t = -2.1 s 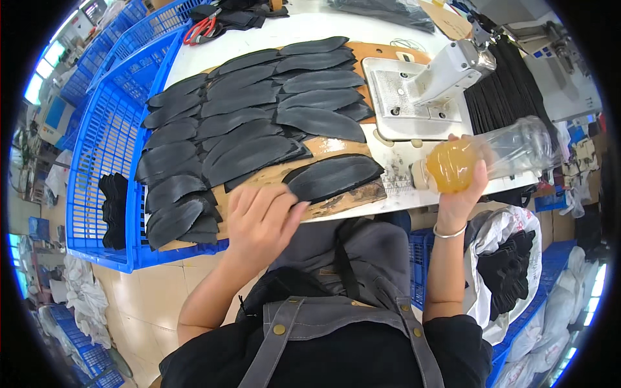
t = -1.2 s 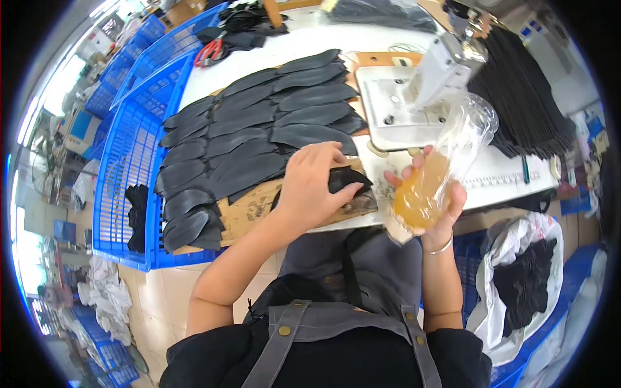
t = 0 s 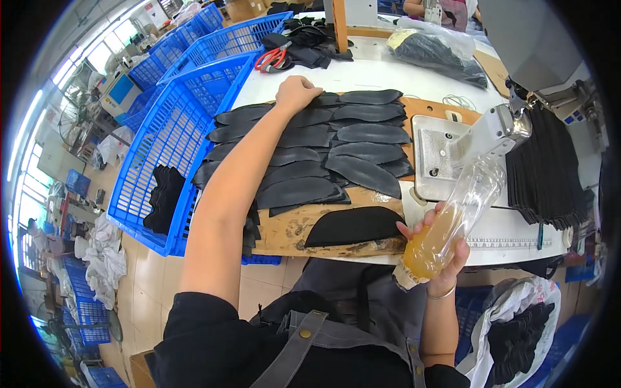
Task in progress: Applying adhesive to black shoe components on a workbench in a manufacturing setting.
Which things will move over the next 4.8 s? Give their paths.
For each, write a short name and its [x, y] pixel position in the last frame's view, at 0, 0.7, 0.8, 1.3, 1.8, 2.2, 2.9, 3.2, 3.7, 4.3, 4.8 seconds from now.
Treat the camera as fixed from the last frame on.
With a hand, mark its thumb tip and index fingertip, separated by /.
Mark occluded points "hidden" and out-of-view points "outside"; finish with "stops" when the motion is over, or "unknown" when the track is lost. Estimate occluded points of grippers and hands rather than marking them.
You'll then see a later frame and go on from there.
clear plastic glue bottle: [450, 223] [454, 210] [427, 206] [371, 206] [470, 192] [375, 224] [482, 215] [481, 217] [448, 217] [442, 211] [441, 211]
curved black shoe piece: [318, 98] [303, 101] stops
curved black shoe piece: [354, 226] [354, 226] [354, 226] [354, 226] [354, 226] [354, 226] [354, 226] [382, 219] [356, 209] [293, 113] [265, 101]
left hand: [319, 89]/[308, 92] [309, 252]/[314, 239] [309, 252]/[312, 241] [311, 259]/[311, 245] [308, 254]/[314, 242] [307, 257]/[313, 244] [374, 245]/[375, 221] [386, 234]/[392, 209] [366, 207]/[354, 201] [297, 115]/[285, 113] [274, 94]/[265, 97]
right hand: [464, 242]/[437, 205] [430, 241]/[438, 188] [371, 243]/[402, 178] [315, 247]/[327, 190] [418, 209]/[461, 175] [326, 257]/[343, 205] [490, 221]/[472, 200] [486, 222]/[470, 199] [465, 229]/[433, 195] [458, 223]/[428, 197] [456, 222]/[428, 196]

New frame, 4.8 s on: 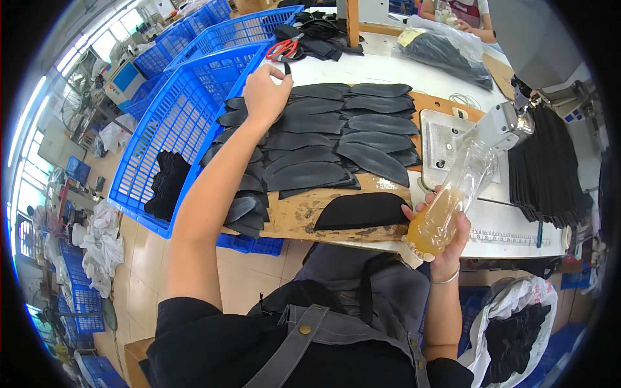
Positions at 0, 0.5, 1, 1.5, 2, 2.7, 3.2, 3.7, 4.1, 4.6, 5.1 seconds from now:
clear plastic glue bottle: [450, 202] [449, 204] [450, 203] [447, 186] [381, 195] [385, 178] [490, 184] [432, 165] [497, 213] [481, 213] [477, 211]
curved black shoe piece: [283, 87] [322, 105] [316, 110] [312, 113] stops
curved black shoe piece: [362, 210] [362, 210] [362, 210] [362, 210] [362, 210] [362, 210] [362, 210] [362, 210] [362, 210] [388, 208] [373, 197]
left hand: [293, 81]/[284, 83] [330, 107]/[318, 105] [324, 96]/[306, 96] [322, 241]/[324, 224] [321, 243]/[322, 230] [318, 238]/[322, 226] [317, 238]/[321, 225] [314, 237]/[320, 224] [350, 226]/[347, 203] [388, 228]/[394, 190] [383, 205]/[373, 184]
right hand: [464, 213]/[438, 187] [464, 213]/[438, 188] [463, 214]/[437, 188] [419, 216]/[432, 164] [326, 230]/[335, 179] [334, 212]/[343, 174] [433, 195]/[471, 165] [377, 209]/[403, 173] [496, 218]/[486, 196] [483, 223]/[468, 197] [483, 222]/[466, 192]

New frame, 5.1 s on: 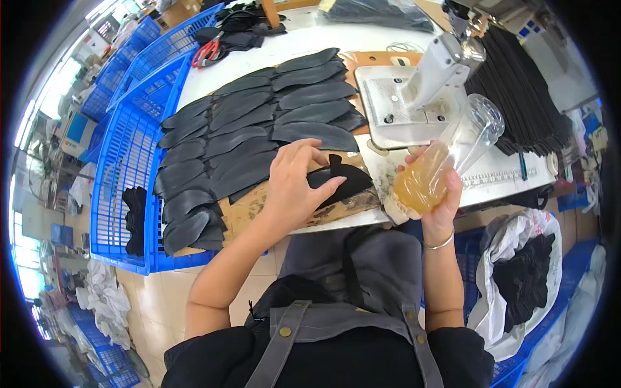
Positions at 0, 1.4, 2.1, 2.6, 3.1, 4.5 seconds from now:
clear plastic glue bottle: [444, 160] [401, 158] [329, 158] [328, 150] [431, 149] [449, 159]
curved black shoe piece: [325, 175] [249, 122] [245, 125] stops
left hand: [337, 181]/[319, 163] [233, 117]/[228, 110] [283, 231]/[280, 220] [284, 233]/[282, 223] [280, 231]/[279, 220] [352, 206]/[345, 162]
right hand: [454, 171]/[427, 142] [418, 171]/[385, 147] [280, 220]/[271, 164] [286, 206]/[279, 148] [371, 171]/[414, 116] [450, 167]/[432, 144]

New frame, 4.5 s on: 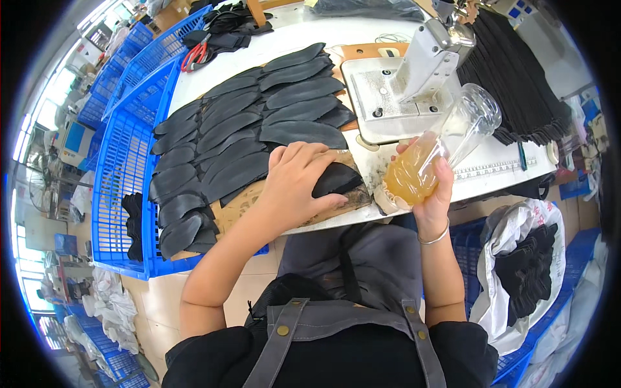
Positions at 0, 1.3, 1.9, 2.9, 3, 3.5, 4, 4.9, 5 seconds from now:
clear plastic glue bottle: [440, 150] [403, 155] [410, 157] [303, 157] [314, 147] [375, 98] [288, 181] [438, 149] [438, 149]
curved black shoe piece: [334, 179] [236, 141] [223, 147] stops
curved black shoe piece: hidden [305, 191] [305, 191] [305, 191] [305, 191] [305, 191] [317, 186] [338, 179] [335, 180]
left hand: [340, 203]/[331, 159] [232, 141]/[223, 139] [270, 221]/[265, 203] [274, 235]/[270, 228] [274, 234]/[270, 226] [272, 230]/[270, 222] [270, 231]/[267, 224] [348, 205]/[343, 158] [346, 203]/[343, 159]
right hand: [440, 158]/[422, 136] [422, 171]/[382, 142] [425, 170]/[384, 138] [270, 221]/[259, 163] [280, 218]/[265, 168] [343, 151]/[368, 104] [259, 238]/[268, 164] [449, 154]/[422, 134] [447, 155]/[421, 134]

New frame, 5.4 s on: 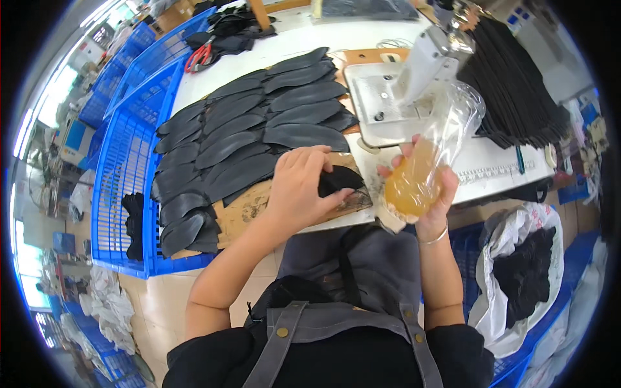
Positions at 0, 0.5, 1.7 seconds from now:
clear plastic glue bottle: [432, 155] [404, 163] [415, 158]
curved black shoe piece: [332, 178] [288, 164] [230, 169]
left hand: [345, 191]/[327, 170] [297, 172]/[285, 170] [256, 226]/[256, 211]
right hand: [446, 165]/[412, 138] [424, 178]/[383, 147] [429, 182]/[390, 139]

